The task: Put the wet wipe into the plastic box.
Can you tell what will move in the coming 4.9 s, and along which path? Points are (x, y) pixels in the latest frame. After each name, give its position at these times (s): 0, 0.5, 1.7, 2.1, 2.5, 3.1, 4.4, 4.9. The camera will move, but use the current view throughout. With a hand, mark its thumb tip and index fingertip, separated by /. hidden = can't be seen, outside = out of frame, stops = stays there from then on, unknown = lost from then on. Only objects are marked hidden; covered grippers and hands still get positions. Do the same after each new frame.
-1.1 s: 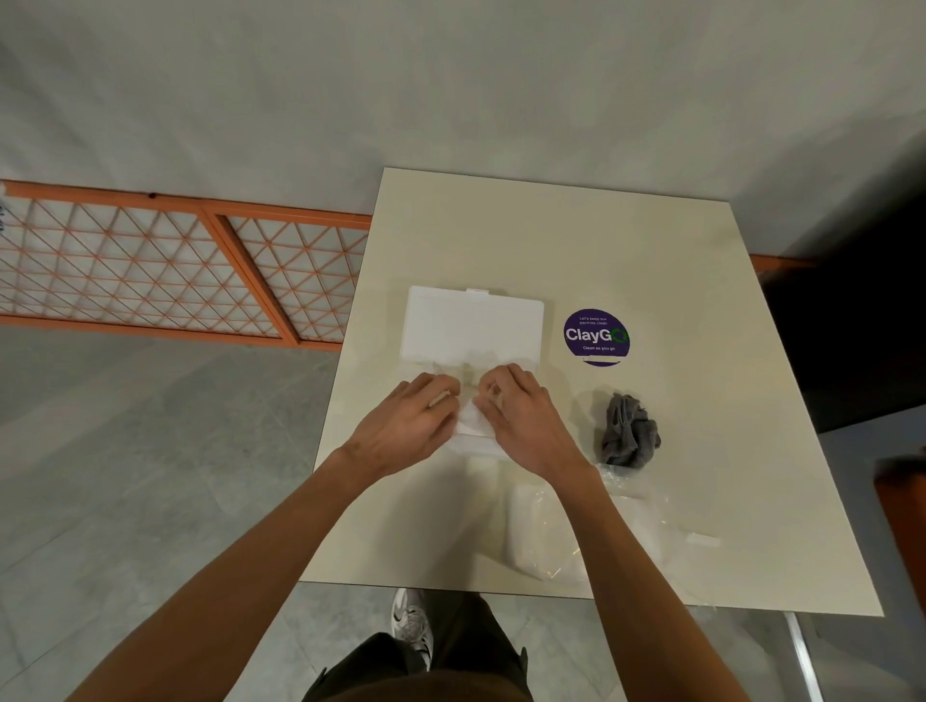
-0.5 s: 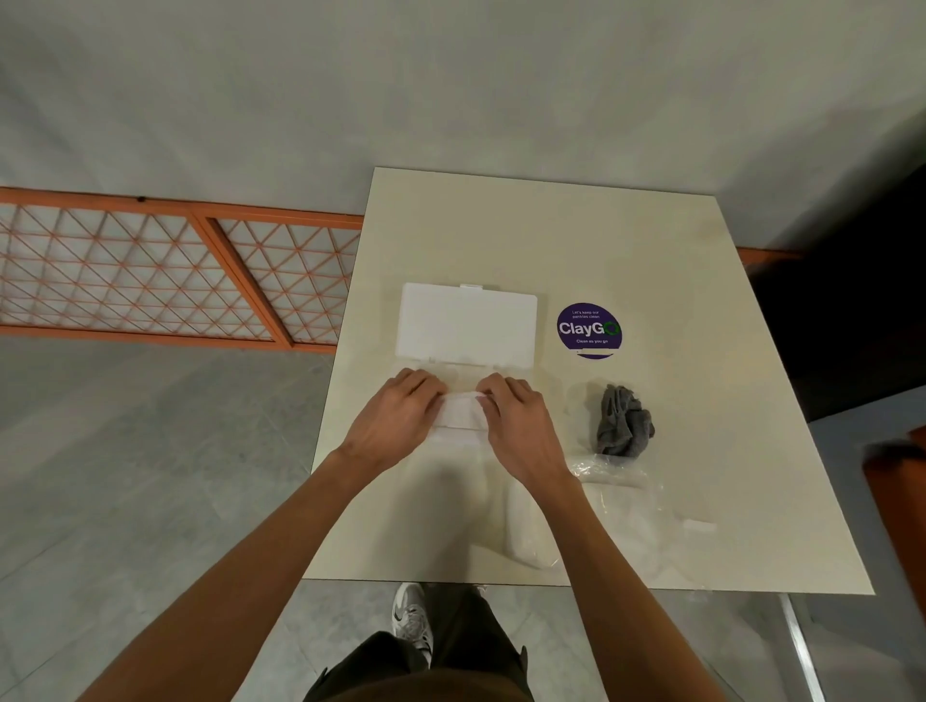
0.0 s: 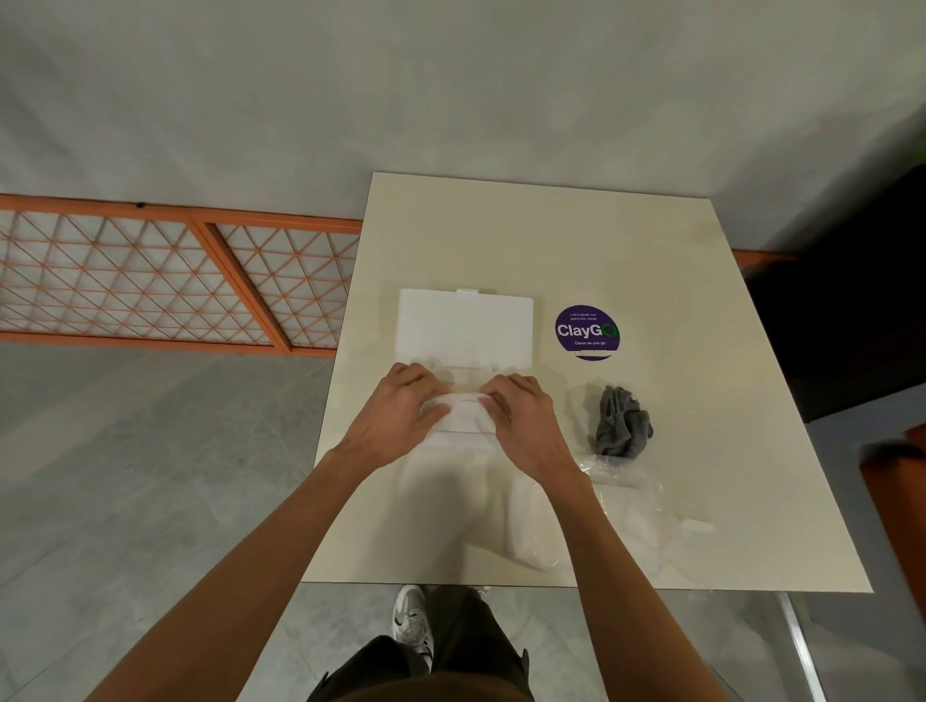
white wet wipe: (462, 414) (460, 409) (457, 411) (463, 411) (462, 410) (462, 308) (462, 225) (469, 222)
white plastic box with hinged lid: (463, 369) (463, 369) (463, 369) (463, 369) (463, 369) (465, 274) (462, 204) (471, 198)
left hand: (443, 404)/(441, 392) (436, 385)/(438, 389) (418, 409)/(411, 400) (431, 412)/(428, 411) (375, 384)/(372, 381) (390, 296)/(396, 289) (407, 215)/(409, 213) (416, 210)/(417, 209)
right hand: (491, 399)/(487, 401) (492, 391)/(489, 400) (497, 409)/(502, 400) (500, 410)/(500, 401) (535, 393)/(535, 395) (533, 296)/(525, 308) (514, 218)/(508, 224) (522, 218)/(514, 223)

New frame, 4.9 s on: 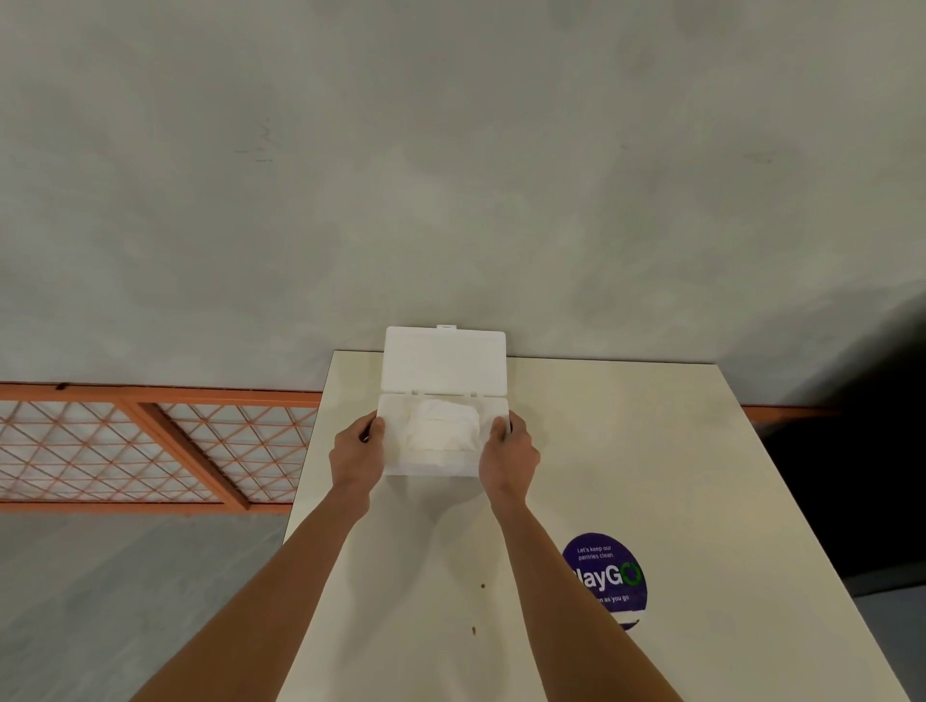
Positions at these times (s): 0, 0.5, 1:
white wet wipe: (443, 428) (441, 428) (434, 474)
white plastic box with hinged lid: (444, 397) (443, 399) (439, 445)
left hand: (376, 420)/(379, 413) (371, 421)/(366, 417) (365, 398)/(322, 331)
right hand: (507, 421)/(498, 422) (505, 420)/(519, 417) (533, 416)/(582, 361)

